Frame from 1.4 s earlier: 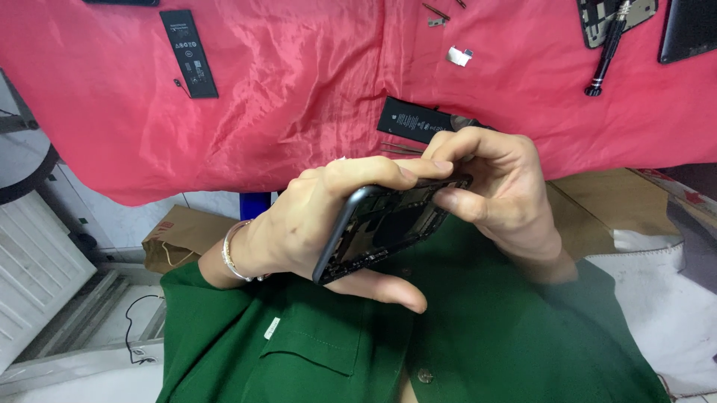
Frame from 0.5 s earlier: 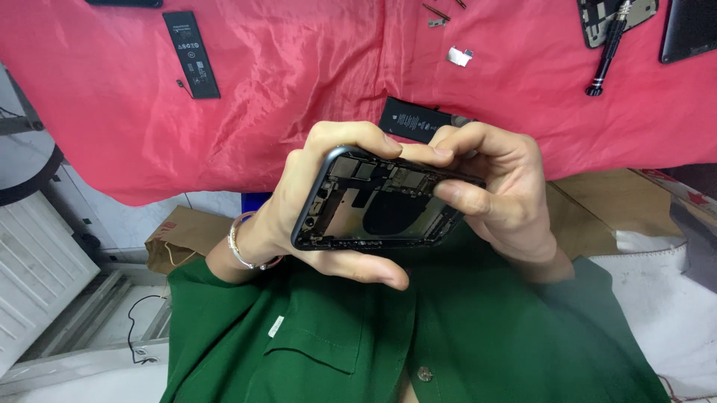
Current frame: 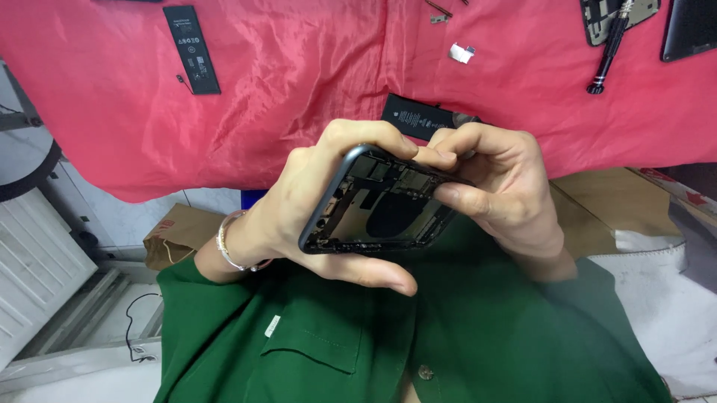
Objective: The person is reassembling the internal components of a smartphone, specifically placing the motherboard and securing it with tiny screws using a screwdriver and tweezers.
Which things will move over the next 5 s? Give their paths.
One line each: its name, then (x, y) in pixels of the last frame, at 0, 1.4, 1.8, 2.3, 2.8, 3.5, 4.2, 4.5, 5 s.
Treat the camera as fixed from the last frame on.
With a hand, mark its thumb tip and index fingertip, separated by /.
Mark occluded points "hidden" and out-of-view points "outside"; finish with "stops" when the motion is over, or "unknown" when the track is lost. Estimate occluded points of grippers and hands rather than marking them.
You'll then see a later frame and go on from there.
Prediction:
open smartphone chassis: (381, 203) (345, 185) (323, 189) (326, 192) (334, 191) (346, 185) (346, 177) (344, 174) (347, 160)
left hand: (406, 299)/(404, 147) (352, 222)/(315, 147) (335, 217)/(294, 152) (341, 223)/(299, 156) (342, 224)/(308, 156) (359, 219)/(327, 136) (351, 202)/(325, 130) (345, 195)/(322, 130) (321, 144)/(337, 146)
right hand: (439, 191)/(435, 160) (384, 170)/(374, 141) (355, 172)/(350, 151) (362, 168)/(356, 155) (367, 179)/(364, 158) (388, 164)/(379, 143) (390, 166)/(386, 140) (397, 159)/(387, 140) (402, 161)/(400, 141)

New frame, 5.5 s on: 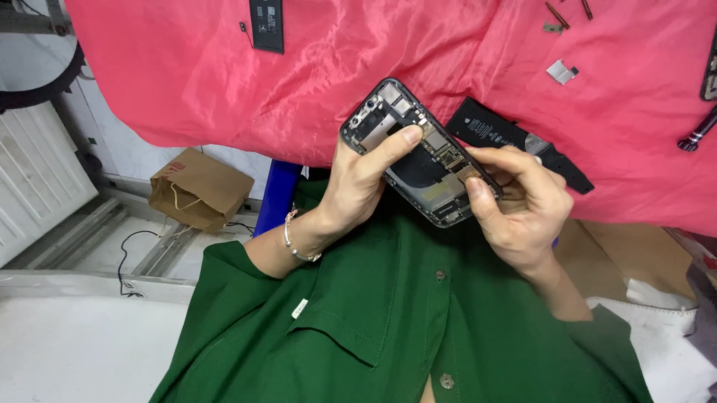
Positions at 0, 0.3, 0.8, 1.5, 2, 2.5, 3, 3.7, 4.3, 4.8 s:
open smartphone chassis: (419, 156) (413, 150) (429, 112) (397, 118) (416, 111) (431, 115) (447, 139) (394, 69) (432, 46) (429, 63)
small metal shield plate: (561, 72) (561, 72) (561, 72) (561, 72) (565, 76) (570, 107) (562, 115) (604, 63) stops
black precision screwdriver: (700, 130) (700, 130) (700, 130) (700, 130) (700, 130) (700, 130) (700, 130) (700, 130) (700, 130) outside
left hand: (418, 130)/(420, 131) (425, 133)/(420, 107) (364, 82)/(448, 67) (351, 73)/(434, 98) (376, 71)/(449, 85) (401, 82)/(468, 104) (421, 119)/(460, 104) (363, 38)/(392, 0) (430, 40)/outside (429, 51)/(417, 2)
right hand: (471, 175)/(474, 151) (461, 178)/(468, 153) (481, 157)/(492, 124) (574, 87)/(590, 71) (571, 82)/(591, 71) (589, 108)/(587, 97) (573, 117)/(578, 115) (626, 95)/(636, 94) (590, 153)/(612, 142) outside

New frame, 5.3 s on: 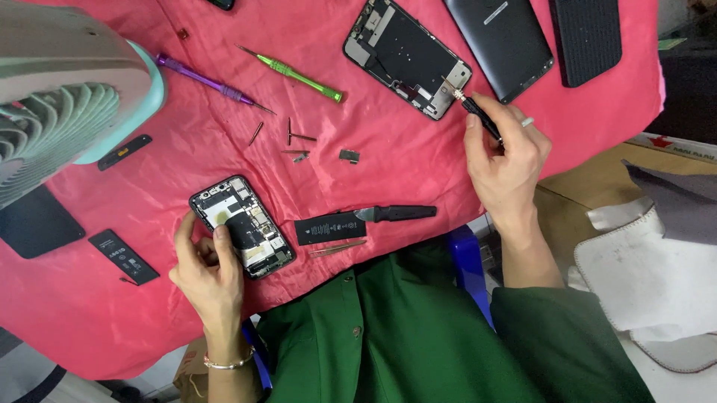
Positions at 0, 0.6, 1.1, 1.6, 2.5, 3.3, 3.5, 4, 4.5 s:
black precision screwdriver: (476, 112) (446, 92) (449, 91) (453, 107) (359, 242) (356, 265) (359, 268) (365, 271) (366, 276)
left hand: (217, 228)/(198, 212) (215, 224)/(196, 212) (215, 226)/(197, 214) (195, 243)/(188, 229) (263, 272)/(280, 255) (268, 287)/(271, 277) (270, 290)/(276, 281) (271, 298)/(279, 291) (272, 306)/(279, 298)
right hand: (474, 115)/(472, 98) (443, 96)/(445, 79) (446, 95)/(444, 77) (446, 112)/(445, 95) (335, 264)/(332, 240) (333, 284)/(328, 266) (337, 286)/(335, 267) (345, 288)/(342, 271) (345, 299)/(342, 271)

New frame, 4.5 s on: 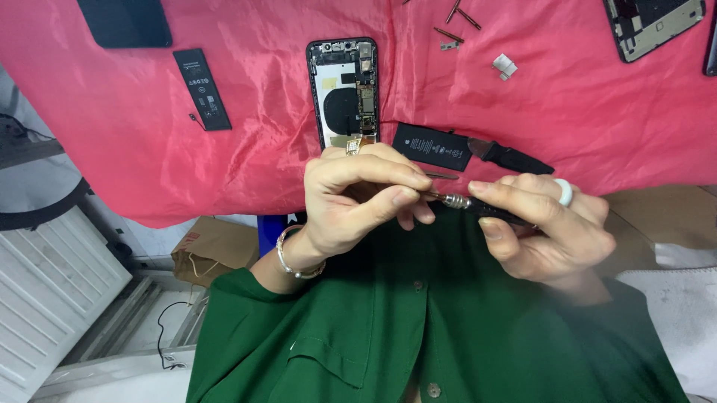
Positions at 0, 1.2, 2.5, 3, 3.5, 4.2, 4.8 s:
open smartphone chassis: (345, 94) (345, 94) (345, 94) (350, 101) (345, 113) (335, 182) (341, 197)
black precision screwdriver: (482, 207) (485, 219) (490, 208) (470, 146) (474, 144) (440, 187) (431, 183)
left hand: (413, 189)/(424, 183) (424, 211)/(421, 195) (365, 146)/(369, 144) (359, 74)/(297, 38) (313, 68)/(313, 46) (323, 155)/(306, 123) (335, 170)/(314, 148)
right hand: (487, 216)/(487, 185) (476, 220)/(489, 202) (481, 206)/(490, 186) (457, 144)/(463, 128) (462, 142)/(468, 127) (429, 183)/(438, 163) (425, 176)/(431, 157)

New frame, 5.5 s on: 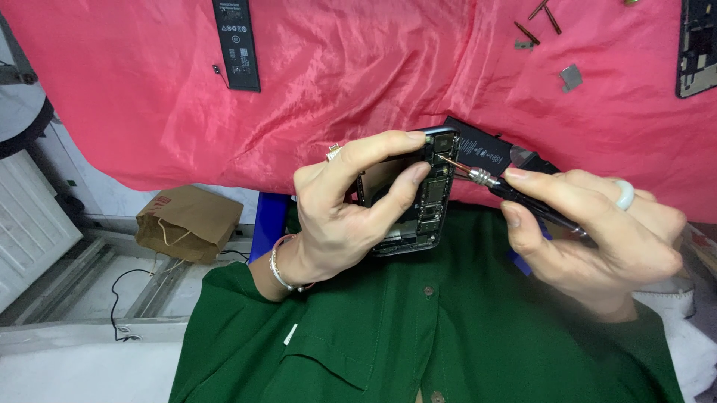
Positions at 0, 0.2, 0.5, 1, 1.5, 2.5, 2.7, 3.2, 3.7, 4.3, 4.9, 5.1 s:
open smartphone chassis: (410, 195) (415, 192) (414, 191) (420, 193) (421, 197) (422, 199) (421, 198) (406, 194) (372, 181) (397, 198) (405, 206) (406, 208)
black precision screwdriver: (515, 195) (514, 191) (512, 191) (512, 192) (515, 195) (515, 197) (514, 196) (548, 173) (504, 119) stops
metal tweezers: (462, 176) (462, 176) (462, 176) (462, 176) (462, 176) (462, 176) (462, 176) (462, 176) (443, 170) (499, 170) (463, 173) (463, 172)
left hand: (424, 166)/(412, 139) (429, 168)/(418, 141) (429, 170)/(417, 143) (431, 176)/(422, 148) (435, 177)/(425, 153) (435, 179)/(426, 151) (435, 179)/(422, 151) (422, 168)/(407, 136) (383, 149)/(367, 116) (414, 173)/(400, 137) (427, 185)/(413, 149) (429, 187)/(415, 151)
right hand: (509, 190)/(518, 169) (512, 195)/(517, 162) (512, 184)/(517, 161) (511, 189)/(519, 160) (514, 189)/(520, 162) (514, 190)/(524, 163) (510, 192)/(523, 162) (542, 163)/(552, 148) (441, 179)/(455, 167) (501, 178)/(513, 164) (471, 181)/(483, 164) (472, 182)/(481, 165)

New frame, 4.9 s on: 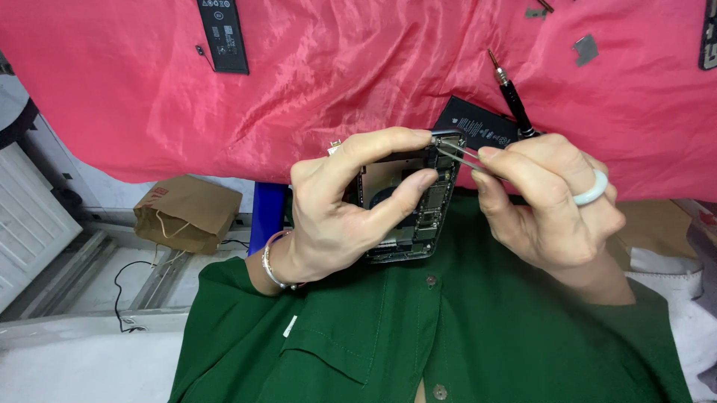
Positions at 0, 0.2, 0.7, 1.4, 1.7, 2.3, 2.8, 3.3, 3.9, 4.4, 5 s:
open smartphone chassis: (408, 198) (409, 200) (409, 202) (408, 202) (408, 203) (411, 211) (411, 212) (408, 212) (383, 176) (395, 204) (411, 204)
black precision screwdriver: (512, 98) (512, 98) (512, 98) (512, 98) (512, 98) (512, 98) (512, 98) (512, 98) (512, 98) (545, 122) (530, 198)
metal tweezers: (469, 159) (469, 159) (466, 164) (467, 167) (465, 168) (470, 171) (470, 174) (476, 183) (575, 80) (569, 84) (569, 84)
left hand: (431, 174)/(415, 135) (433, 176)/(418, 137) (435, 179)/(420, 140) (437, 180)/(418, 141) (434, 181)/(418, 142) (433, 184)/(421, 144) (435, 186)/(420, 147) (432, 187)/(417, 147) (399, 127)/(395, 95) (418, 163)/(407, 99) (436, 174)/(425, 121)
right hand: (479, 168)/(492, 149) (480, 170)/(489, 151) (480, 173)/(489, 159) (477, 177)/(489, 162) (475, 179)/(489, 161) (478, 184)/(497, 166) (477, 182)/(493, 164) (484, 192)/(496, 169) (556, 102)/(584, 73) (537, 116)/(547, 108) (518, 194)/(532, 174)

